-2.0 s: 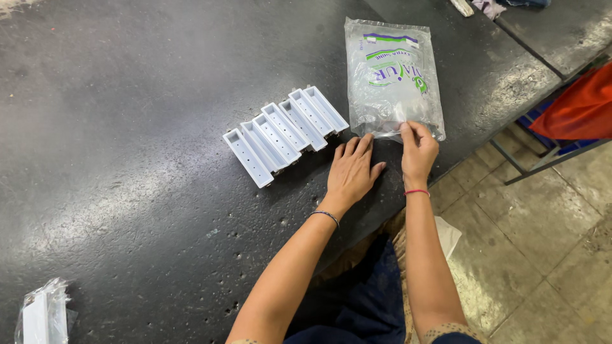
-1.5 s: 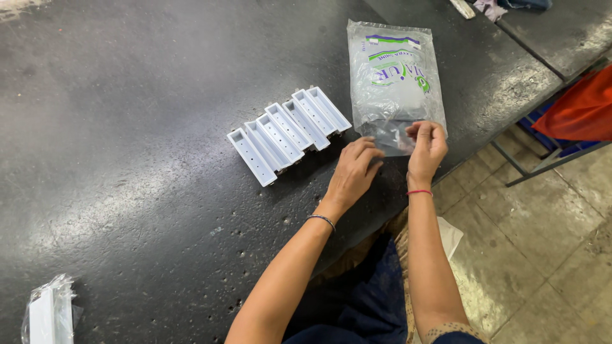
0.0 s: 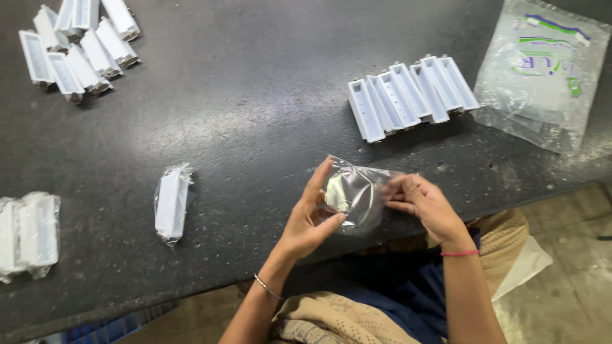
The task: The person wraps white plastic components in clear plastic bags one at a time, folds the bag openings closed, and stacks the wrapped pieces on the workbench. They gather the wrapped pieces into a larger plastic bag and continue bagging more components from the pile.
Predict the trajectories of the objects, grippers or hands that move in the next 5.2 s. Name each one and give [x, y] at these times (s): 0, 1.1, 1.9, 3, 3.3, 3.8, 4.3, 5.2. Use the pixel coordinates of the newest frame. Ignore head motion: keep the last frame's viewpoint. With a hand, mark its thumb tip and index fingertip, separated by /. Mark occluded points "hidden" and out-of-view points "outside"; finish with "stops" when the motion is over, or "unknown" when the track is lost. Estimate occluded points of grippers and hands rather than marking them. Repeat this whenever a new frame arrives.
clear plastic bag: [354, 196] [293, 185] [286, 189] [307, 203] [331, 230] [327, 229] [334, 222] [345, 226]
clear plastic bag: hidden outside [528, 135] hidden hidden hidden hidden hidden
left hand: [342, 219]/[328, 161] [269, 188]/[269, 181] [275, 198]/[279, 190] [314, 196]/[316, 170] [322, 219]/[331, 186] [319, 184]/[318, 182] [310, 182]/[311, 182] [315, 177]/[323, 184]
right hand: [406, 181]/[392, 182] outside [500, 120]/[507, 115] [436, 154]/[434, 140] [344, 186]/[340, 171] [331, 183]/[336, 181] [343, 191]/[342, 186] [352, 175]/[349, 188]

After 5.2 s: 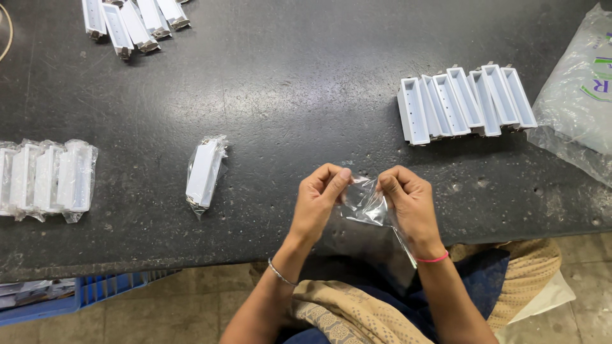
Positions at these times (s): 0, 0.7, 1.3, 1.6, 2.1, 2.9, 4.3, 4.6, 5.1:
white plastic component: [414, 111] [414, 111] [414, 111] [414, 111] [414, 111] [414, 111] [395, 161] [370, 199] [336, 154]
clear plastic bag: [368, 225] [367, 248] [363, 243] [356, 221] [384, 176] [326, 167] [302, 152] [305, 155] [321, 157]
left hand: [346, 170]/[352, 179] [357, 173]/[361, 183] [332, 175]/[341, 176] [343, 169]/[353, 159] [382, 216]/[386, 211] [294, 151]/[292, 149] [335, 166]/[330, 150] [339, 169]/[335, 152] [356, 179]/[353, 156]
right hand: [384, 175]/[378, 187] [383, 178]/[373, 184] [419, 197]/[407, 216] [385, 215]/[369, 217] [391, 167]/[389, 147] [319, 202]/[322, 155] [414, 172]/[414, 173] [398, 207]/[397, 209] [361, 182]/[362, 178]

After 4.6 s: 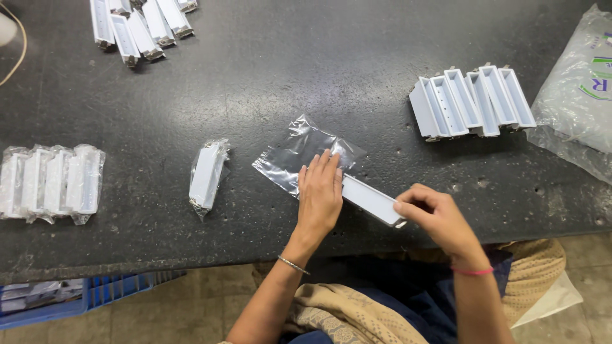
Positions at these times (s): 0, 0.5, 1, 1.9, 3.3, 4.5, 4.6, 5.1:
white plastic component: [370, 200] [336, 155] [321, 152] [329, 209] [353, 193] [355, 206] stops
clear plastic bag: [306, 158] [321, 159] [324, 155] [338, 206] [351, 183] [354, 190] [352, 189] [361, 195]
left hand: [339, 171]/[336, 154] [357, 181]/[353, 158] [362, 173]/[359, 148] [338, 203]/[329, 161] [311, 188]/[297, 142] [326, 206]/[317, 158] [345, 217]/[337, 184] [360, 193]/[351, 183]
right hand: [399, 208]/[399, 210] [361, 184]/[363, 180] [352, 180]/[351, 168] [365, 218]/[357, 214] [371, 192]/[366, 177] [372, 206]/[364, 187] [370, 204]/[363, 187] [369, 209]/[363, 187]

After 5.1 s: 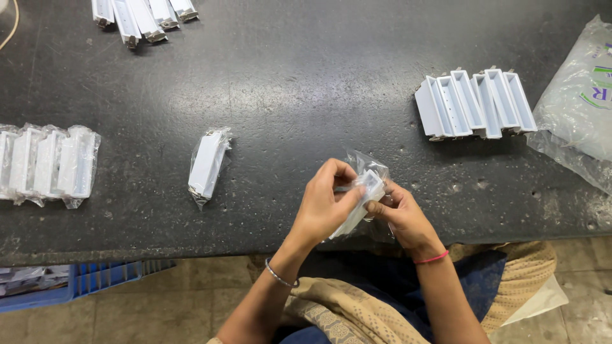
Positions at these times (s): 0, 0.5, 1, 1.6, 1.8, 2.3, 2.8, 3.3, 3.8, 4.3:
white plastic component: [358, 203] [357, 207] [348, 190] [348, 186] [349, 188] [350, 188] [352, 188] [346, 182] stops
clear plastic bag: [361, 191] [359, 194] [354, 182] [355, 179] [354, 182] [353, 182] [354, 185] [348, 181] stops
left hand: [361, 189]/[352, 179] [366, 193]/[342, 161] [357, 189]/[339, 156] [353, 185]/[348, 159] [352, 186]/[347, 161] [345, 190]/[355, 167] [340, 193]/[361, 169] [343, 187]/[351, 163] [340, 183]/[340, 161] [339, 185]/[344, 164]
right hand: [369, 206]/[362, 184] [371, 207]/[365, 181] [375, 175]/[378, 148] [386, 175]/[380, 161] [371, 185]/[366, 164] [368, 177]/[364, 158] [364, 180]/[364, 165] [366, 181]/[358, 176] [357, 184]/[353, 167] [351, 184]/[353, 170]

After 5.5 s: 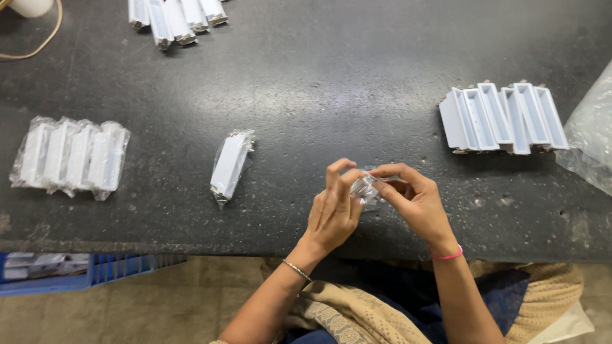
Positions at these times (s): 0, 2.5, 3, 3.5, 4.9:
left hand: [357, 193]/[362, 172] [150, 158]/[129, 144] unknown

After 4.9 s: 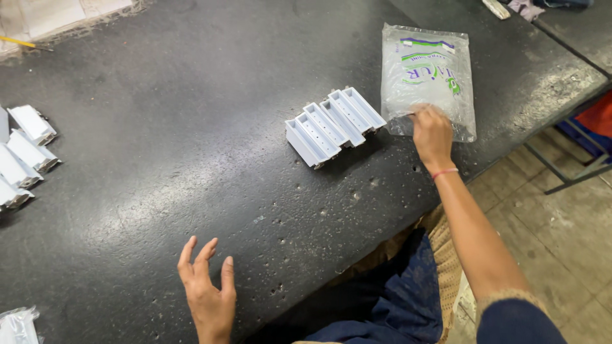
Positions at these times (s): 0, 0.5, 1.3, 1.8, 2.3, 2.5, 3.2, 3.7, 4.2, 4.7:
clear plastic bag: [426, 117] [423, 117] [422, 134] [356, 221] [265, 219] [256, 217] [280, 265] [290, 279] [293, 282] [303, 283]
left hand: [229, 260]/[213, 241] [267, 248]/[256, 227] [257, 256]/[252, 239] [315, 277]/[287, 227] [261, 234]/[260, 231] [248, 239]/[248, 235] [252, 235]/[249, 233] [249, 232]/[255, 233] [260, 229]/[265, 237] [249, 230]/[264, 234]
right hand: [410, 117]/[411, 115] [399, 130]/[410, 116] [396, 155]/[403, 140] [368, 223]/[368, 222] [325, 218]/[324, 187] [309, 221]/[303, 214] [271, 235]/[268, 228] [274, 223]/[277, 226] [280, 224]/[285, 229] [286, 215]/[284, 222]

